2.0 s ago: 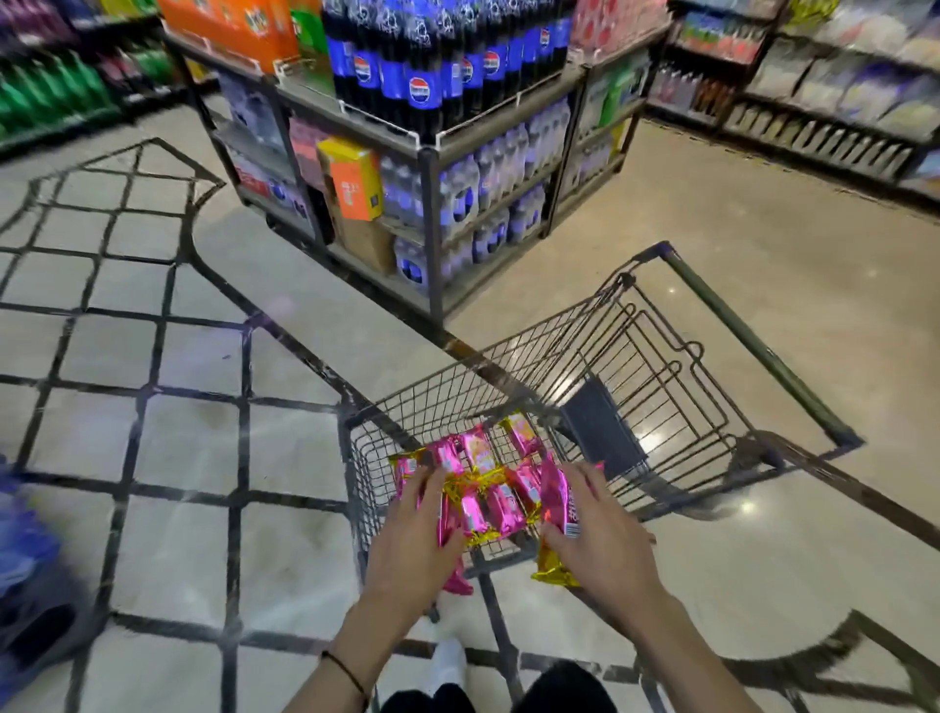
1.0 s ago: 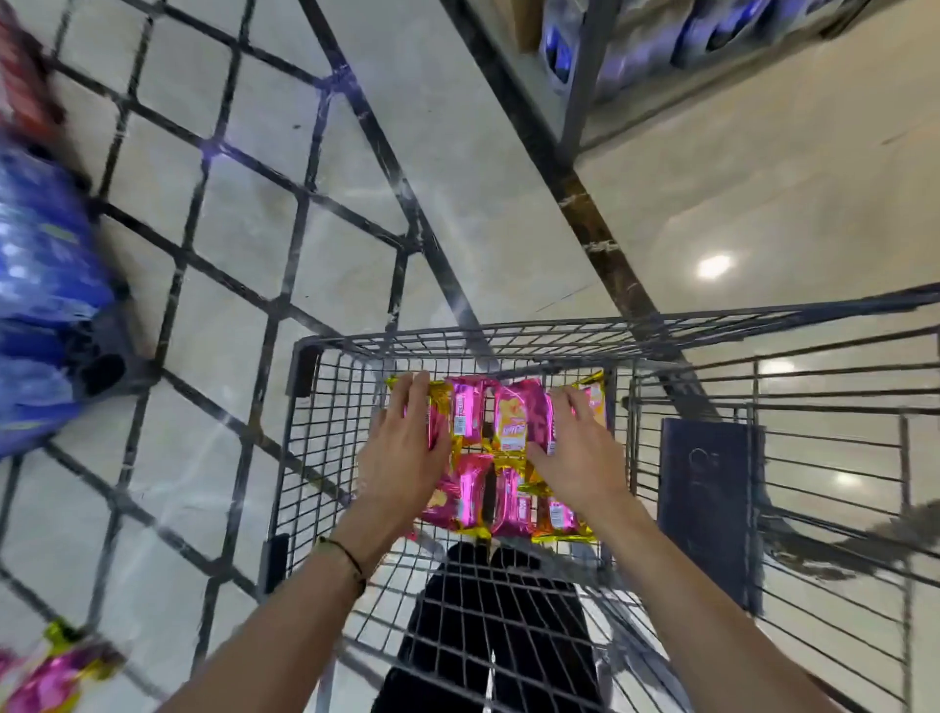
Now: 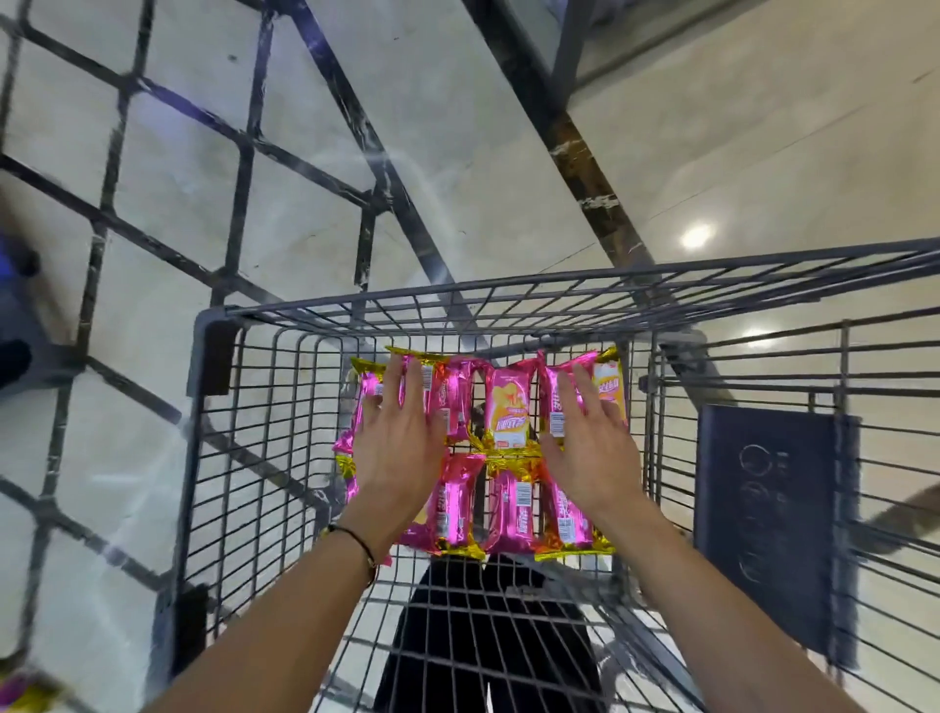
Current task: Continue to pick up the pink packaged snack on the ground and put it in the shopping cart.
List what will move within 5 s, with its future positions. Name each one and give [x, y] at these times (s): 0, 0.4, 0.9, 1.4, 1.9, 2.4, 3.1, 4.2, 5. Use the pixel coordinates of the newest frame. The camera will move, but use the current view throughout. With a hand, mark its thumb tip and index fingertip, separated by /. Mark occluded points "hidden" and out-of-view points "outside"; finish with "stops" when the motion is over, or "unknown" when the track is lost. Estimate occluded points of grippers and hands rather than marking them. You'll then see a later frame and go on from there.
left hand: [442, 406]/[412, 361] [431, 464]/[408, 399] outside/[85, 578] outside unknown
right hand: [543, 433]/[565, 374] [553, 479]/[578, 405] outside/[473, 579] unknown

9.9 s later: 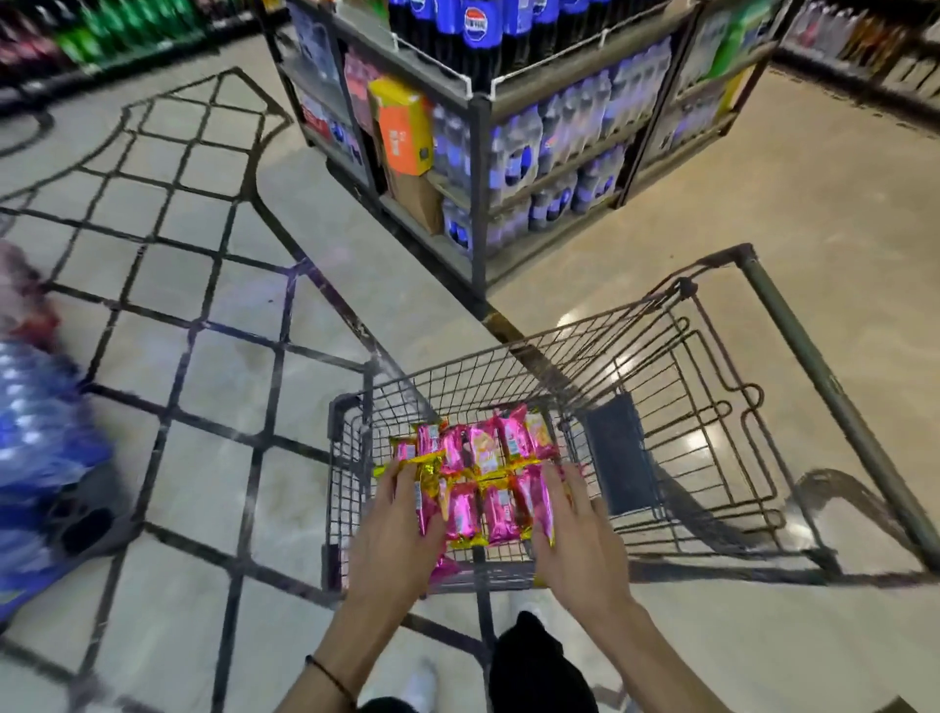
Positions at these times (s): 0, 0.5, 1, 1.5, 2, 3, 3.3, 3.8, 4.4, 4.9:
pink and gold snack packet: [426, 500] [480, 472] [483, 476] [486, 487] [483, 472] hidden hidden hidden hidden hidden
pink and gold snack packet: [546, 503] [569, 463] [557, 465] [552, 471] [554, 462] hidden hidden hidden hidden hidden
left hand: [441, 509]/[416, 463] [499, 474]/[475, 439] [498, 479]/[480, 452] [501, 486]/[485, 459] [497, 470]/[477, 449] [369, 508]/[330, 478] [320, 694]/[263, 673] outside unknown
right hand: [534, 521]/[547, 464] [564, 481]/[566, 432] [555, 482]/[554, 444] [548, 489]/[550, 450] [553, 467]/[560, 433] [456, 446]/[451, 409] [377, 551]/[356, 502] outside outside outside

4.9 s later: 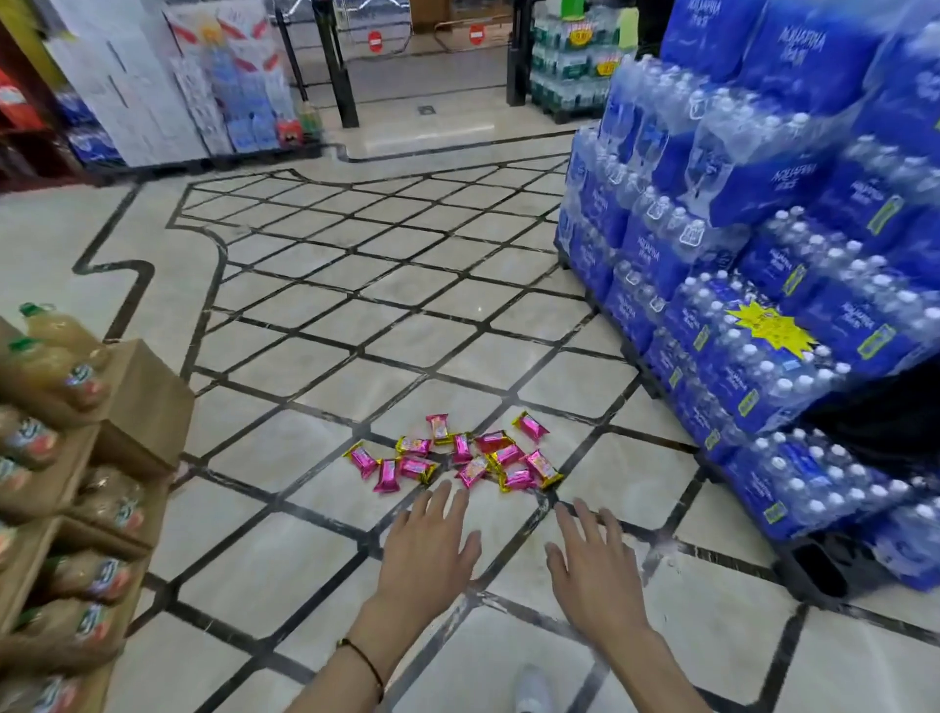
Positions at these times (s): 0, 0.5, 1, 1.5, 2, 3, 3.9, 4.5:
pink and gold snack packet: [473, 470] [473, 470] [473, 470] [473, 470] [473, 470] [482, 445] [476, 274] [492, 232]
pink and gold snack packet: [540, 466] [540, 466] [540, 466] [540, 466] [540, 466] [542, 436] [559, 270] [589, 236]
left hand: [478, 533]/[464, 496] [488, 385]/[480, 368] [482, 343]/[475, 335] [491, 406]/[488, 396] [486, 469]/[483, 451] [486, 449]/[482, 430] [489, 269]/[475, 251] [506, 224]/[489, 208]
right hand: [550, 550]/[559, 514] [540, 402]/[546, 385] [533, 354]/[540, 341] [537, 420]/[539, 408] [538, 474]/[538, 460] [537, 441]/[539, 423] [551, 276]/[563, 252] [579, 241]/[598, 216]

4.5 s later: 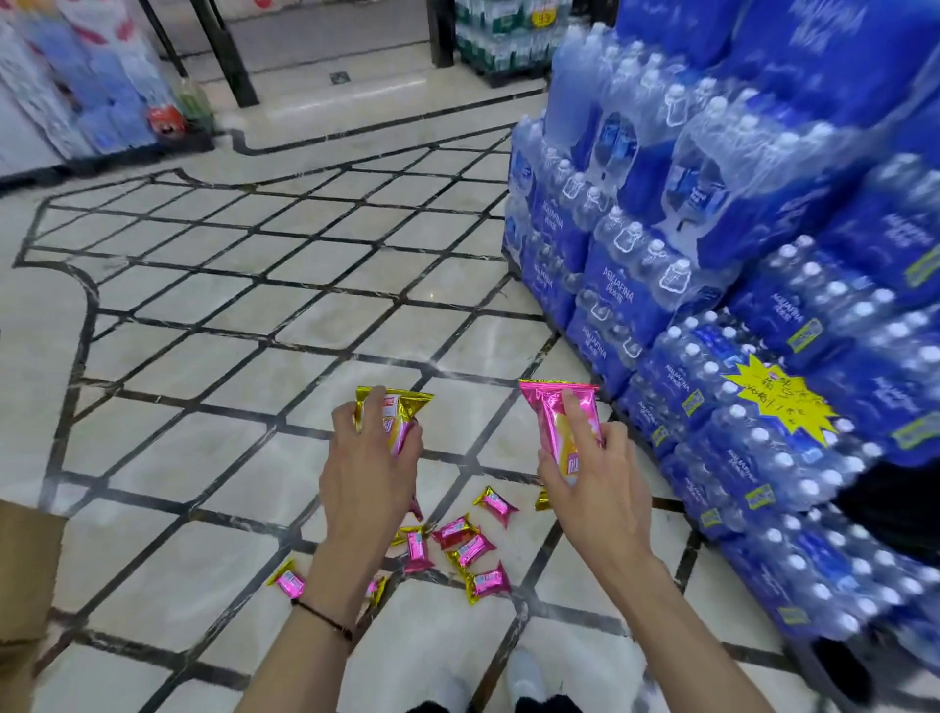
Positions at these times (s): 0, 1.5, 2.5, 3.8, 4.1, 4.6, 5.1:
pink and gold snack packet: [394, 419] hidden hidden outside hidden hidden hidden

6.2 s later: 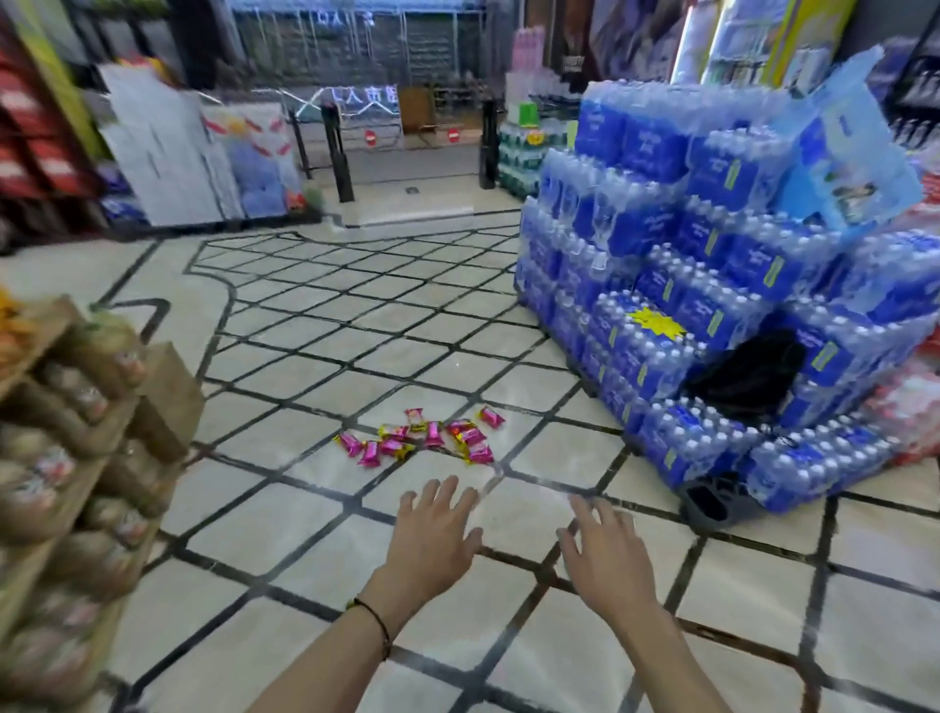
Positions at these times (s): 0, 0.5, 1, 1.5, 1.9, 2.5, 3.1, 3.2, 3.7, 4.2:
pink and gold snack packet: [472, 438] [472, 438] [472, 438] [472, 438] [472, 438] [472, 438] [472, 438] [475, 437] [474, 435] [466, 397]
pink and gold snack packet: [479, 454] [479, 454] [479, 454] [479, 454] [479, 454] [479, 454] [479, 454] [474, 455] [475, 459] [489, 414]
left hand: [478, 532]/[469, 502] [387, 461]/[386, 435] [413, 396]/[412, 379] [432, 347]/[428, 344] [446, 325]/[444, 323] [449, 356]/[451, 353] [470, 435]/[471, 426] [471, 440]/[474, 427] [468, 438]/[474, 424] [460, 398]/[467, 385]
right hand: [564, 527]/[571, 494] [448, 469]/[460, 443] [457, 407]/[467, 391] [479, 346]/[483, 338] [478, 335]/[484, 329] [479, 373]/[488, 372] [482, 458]/[480, 445] [482, 462]/[479, 448] [484, 463]/[482, 454] [494, 419]/[499, 412]

